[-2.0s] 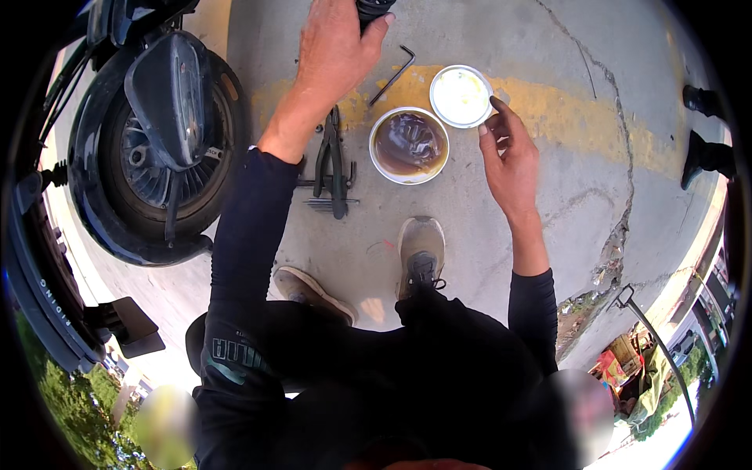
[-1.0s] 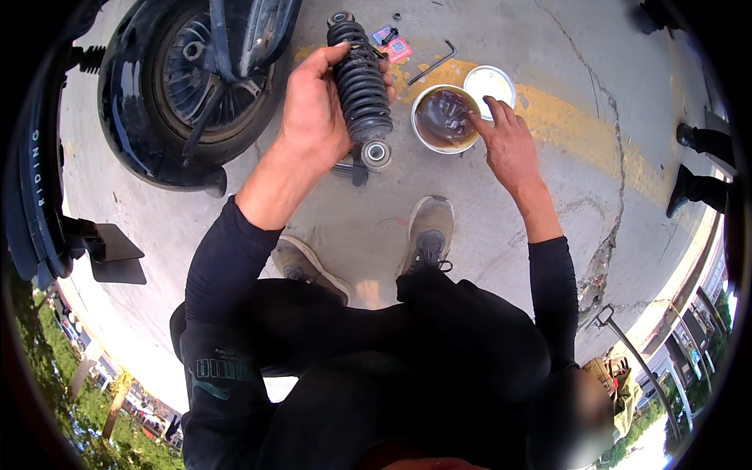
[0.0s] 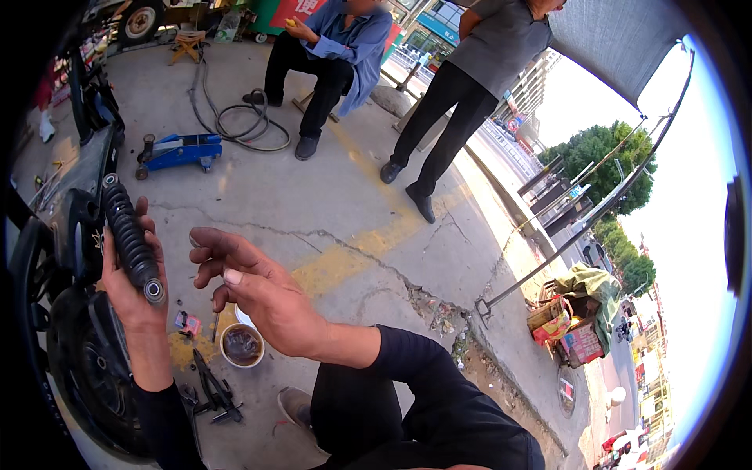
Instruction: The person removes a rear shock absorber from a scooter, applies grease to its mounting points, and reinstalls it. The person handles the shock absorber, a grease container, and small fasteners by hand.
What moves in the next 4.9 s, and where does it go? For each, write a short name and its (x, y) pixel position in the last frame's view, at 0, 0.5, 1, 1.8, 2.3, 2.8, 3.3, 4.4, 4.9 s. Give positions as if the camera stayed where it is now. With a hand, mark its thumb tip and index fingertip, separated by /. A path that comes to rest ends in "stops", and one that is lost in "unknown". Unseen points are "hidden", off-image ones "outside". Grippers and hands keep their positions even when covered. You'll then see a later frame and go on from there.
black coil-spring shock absorber: (130, 237) (84, 269) (74, 276) (50, 309) (101, 352) (68, 300) (75, 284) hidden hidden
left hand: (106, 226)/(128, 202) (51, 255)/(79, 234) (37, 267)/(60, 241) unknown
right hand: (228, 275)/(199, 231) (197, 387)/(137, 306) (175, 414)/(120, 329) (164, 429)/(118, 359) (165, 362)/(136, 298) (160, 395)/(113, 336) (161, 360)/(130, 294) (182, 272)/(160, 269) (209, 308)/(207, 303)

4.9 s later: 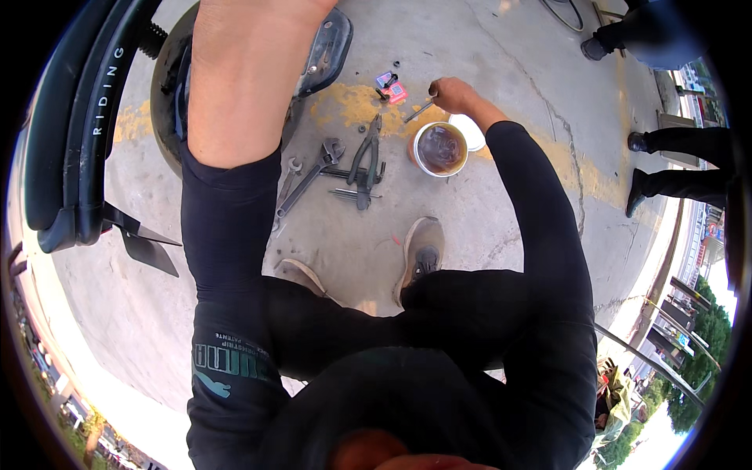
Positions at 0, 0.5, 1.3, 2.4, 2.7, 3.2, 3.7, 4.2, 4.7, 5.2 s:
right hand: (433, 93)/(432, 88) (378, 105)/(381, 99) (583, 41)/(564, 13) outside outside outside unknown

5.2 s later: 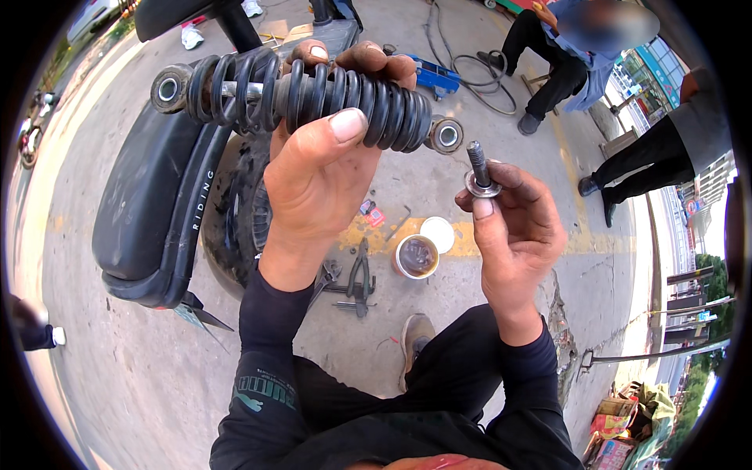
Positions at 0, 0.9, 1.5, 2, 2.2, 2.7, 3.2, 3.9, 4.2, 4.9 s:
black coil-spring shock absorber: (315, 101) (338, 197) (374, 198) (367, 185) (372, 188) (354, 123) (362, 123) (371, 123) (369, 122) (340, 104)
mounting bolt with washer: (479, 169) (470, 178) (465, 148) (461, 136) (466, 138) (469, 141) (446, 160) (464, 147) (461, 148) (427, 178)
left hand: (337, 130)/(329, 49) (405, 238)/(365, 157) (432, 275)/(416, 210) (419, 225)/(393, 194) (424, 227)/(402, 202) (393, 161)/(411, 78) (329, 128)/(379, 92) (363, 131)/(394, 91) (366, 117)/(385, 88) (343, 78)/(365, 81)
right hand: (475, 207)/(490, 166) (459, 199)/(482, 173) (465, 176)/(490, 151) (477, 161)/(460, 145) (469, 167)/(464, 138) (456, 167)/(459, 137) (428, 202)/(460, 138) (451, 183)/(476, 146) (456, 179)/(518, 125) (427, 202)/(484, 128)

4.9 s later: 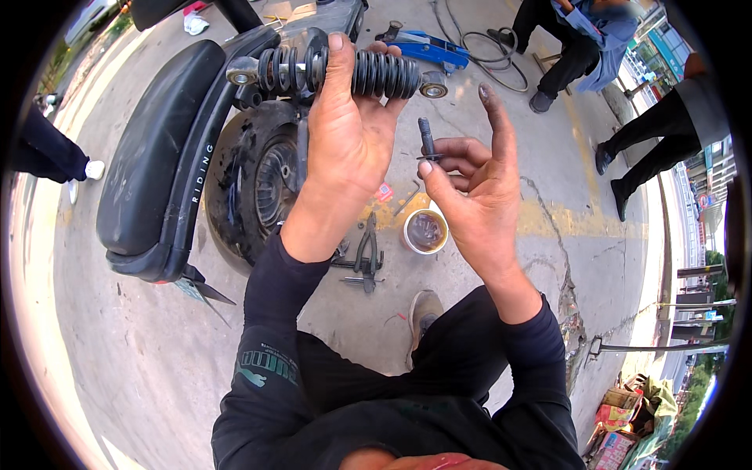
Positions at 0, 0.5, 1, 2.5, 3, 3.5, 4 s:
black coil-spring shock absorber: (335, 72) (338, 67) (346, 77) (367, 95) (373, 93) (382, 105) (390, 103)
mounting bolt with washer: (428, 143) (429, 147) (449, 131) (474, 117) (479, 102) stops
left hand: (336, 45)/(361, 49) (354, 55)/(370, 38) (382, 64)/(388, 41) (400, 131)/(393, 47) (403, 130)/(405, 58) (420, 140)/(413, 75) (403, 137)/(403, 68)
right hand: (428, 169)/(486, 93) (441, 169)/(466, 86) (462, 158)/(475, 81) (465, 144)/(503, 118) (475, 121)/(468, 113) (477, 117)/(453, 136) (471, 121)/(460, 137)

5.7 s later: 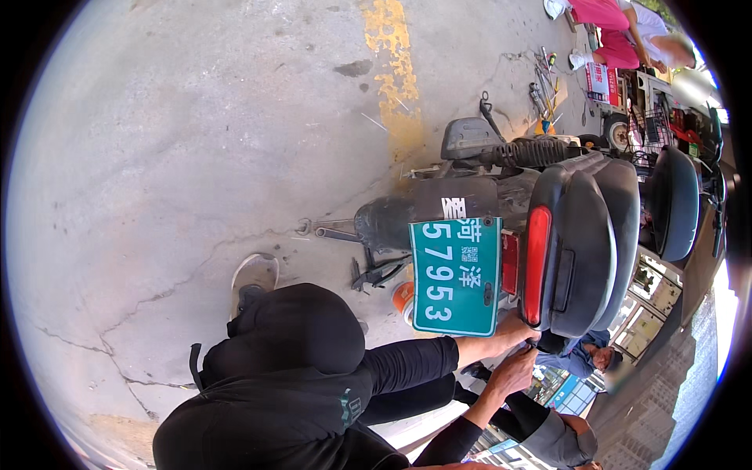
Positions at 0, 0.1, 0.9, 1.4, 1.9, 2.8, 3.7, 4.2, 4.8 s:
black coil-spring shock absorber: hidden hidden hidden (515, 310) (533, 315) (477, 287) (466, 278) (469, 285) (463, 292)
mounting bolt with washer: hidden hidden hidden (535, 335) (550, 322) (488, 298) (477, 290) (474, 303) (435, 319)
left hand: (541, 336)/(546, 324) (537, 330)/(541, 316) (514, 319)/(519, 300) (519, 332)/(534, 310) (528, 341)/(556, 323) (478, 292)/(487, 276) (467, 281)/(477, 269) (471, 291)/(477, 282) (463, 305)/(459, 293)
right hand: (527, 341)/(527, 350) (525, 337)/(516, 334) (499, 334)/(504, 322) (533, 345)/(517, 348) (544, 334)/(531, 324) (478, 311)/(474, 302) (407, 310)/(416, 298) (434, 326)/(435, 313) (463, 347)/(470, 329)

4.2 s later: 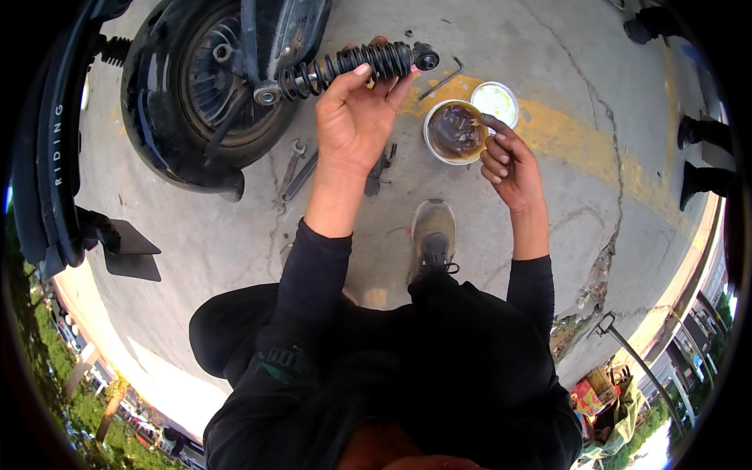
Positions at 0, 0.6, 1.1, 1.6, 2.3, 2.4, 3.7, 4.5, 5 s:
black coil-spring shock absorber: (347, 69) (404, 68) (441, 89) (443, 95) (451, 94) (453, 97) (466, 111) (465, 108) (412, 78)
mounting bolt with washer: (425, 59) (426, 143) hidden hidden hidden hidden hidden hidden hidden
left hand: (365, 67)/(361, 48) (425, 82)/(419, 71) (465, 138)/(438, 79) (450, 131)/(437, 75) (455, 129)/(447, 71) (456, 129)/(449, 72) (467, 140)/(459, 85) (465, 145)/(453, 88) (428, 114)/(407, 72)
right hand: (501, 137)/(482, 119) (531, 137)/(497, 94) (533, 102)/(507, 54) (527, 101)/(510, 55) (509, 107)/(511, 64) (513, 108)/(514, 64) (534, 120)/(552, 78) (516, 136)/(520, 93) (470, 92)/(481, 66)

